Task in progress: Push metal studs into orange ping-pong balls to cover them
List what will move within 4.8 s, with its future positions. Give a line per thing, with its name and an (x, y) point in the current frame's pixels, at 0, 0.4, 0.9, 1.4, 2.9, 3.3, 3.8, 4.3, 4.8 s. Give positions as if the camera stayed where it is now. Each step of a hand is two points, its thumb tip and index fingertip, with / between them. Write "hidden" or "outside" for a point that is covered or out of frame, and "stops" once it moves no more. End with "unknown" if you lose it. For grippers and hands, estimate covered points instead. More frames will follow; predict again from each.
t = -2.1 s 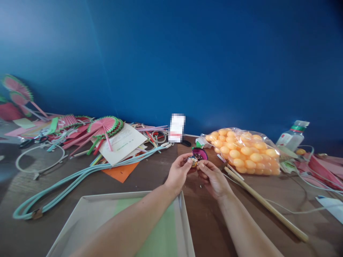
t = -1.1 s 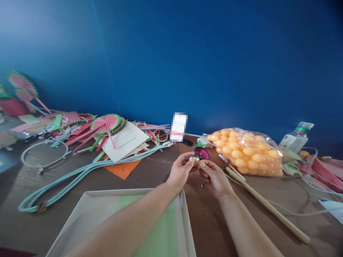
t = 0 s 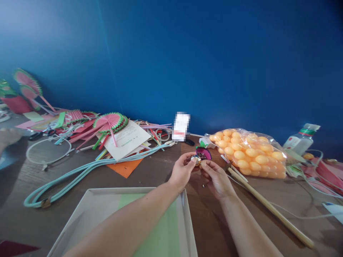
right hand: (202, 163)/(202, 165) (203, 163)/(202, 166) (202, 164)/(202, 166) (201, 164)/(201, 165) (201, 164)/(201, 166) (201, 164)/(201, 166) (200, 164)/(202, 165) (204, 162)/(203, 163) (209, 160)/(208, 159)

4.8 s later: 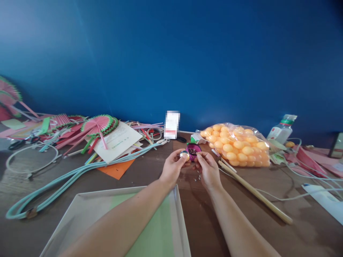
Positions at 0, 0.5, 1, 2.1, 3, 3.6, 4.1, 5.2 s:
orange ping-pong ball partly covered with metal studs: (185, 155) (186, 155) (184, 155) (185, 156) (192, 158) stops
left hand: (189, 155)/(186, 150) (190, 155)/(186, 151) (188, 154)/(184, 150) (185, 153)/(185, 150) (194, 158)/(192, 151) stops
right hand: (198, 154)/(197, 154) (199, 155)/(198, 156) (198, 171)/(199, 171) (199, 163)/(199, 165) stops

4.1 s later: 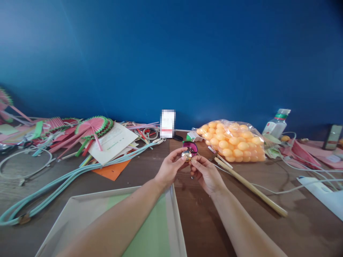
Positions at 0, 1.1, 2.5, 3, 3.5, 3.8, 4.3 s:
right hand: (193, 161)/(193, 162) (193, 161)/(193, 162) (193, 161)/(196, 161) (194, 160)/(194, 156) (192, 161)/(191, 156) (191, 160)/(189, 156) (190, 160)/(188, 156)

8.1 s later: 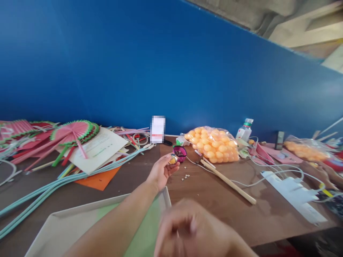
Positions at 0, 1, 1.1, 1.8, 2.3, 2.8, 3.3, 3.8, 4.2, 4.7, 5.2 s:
right hand: (168, 223)/(164, 230) (184, 163)/(185, 165) (184, 163)/(185, 163) (183, 163)/(184, 162) (180, 164)/(179, 163) (181, 163)/(181, 162) (178, 166)/(178, 166) stops

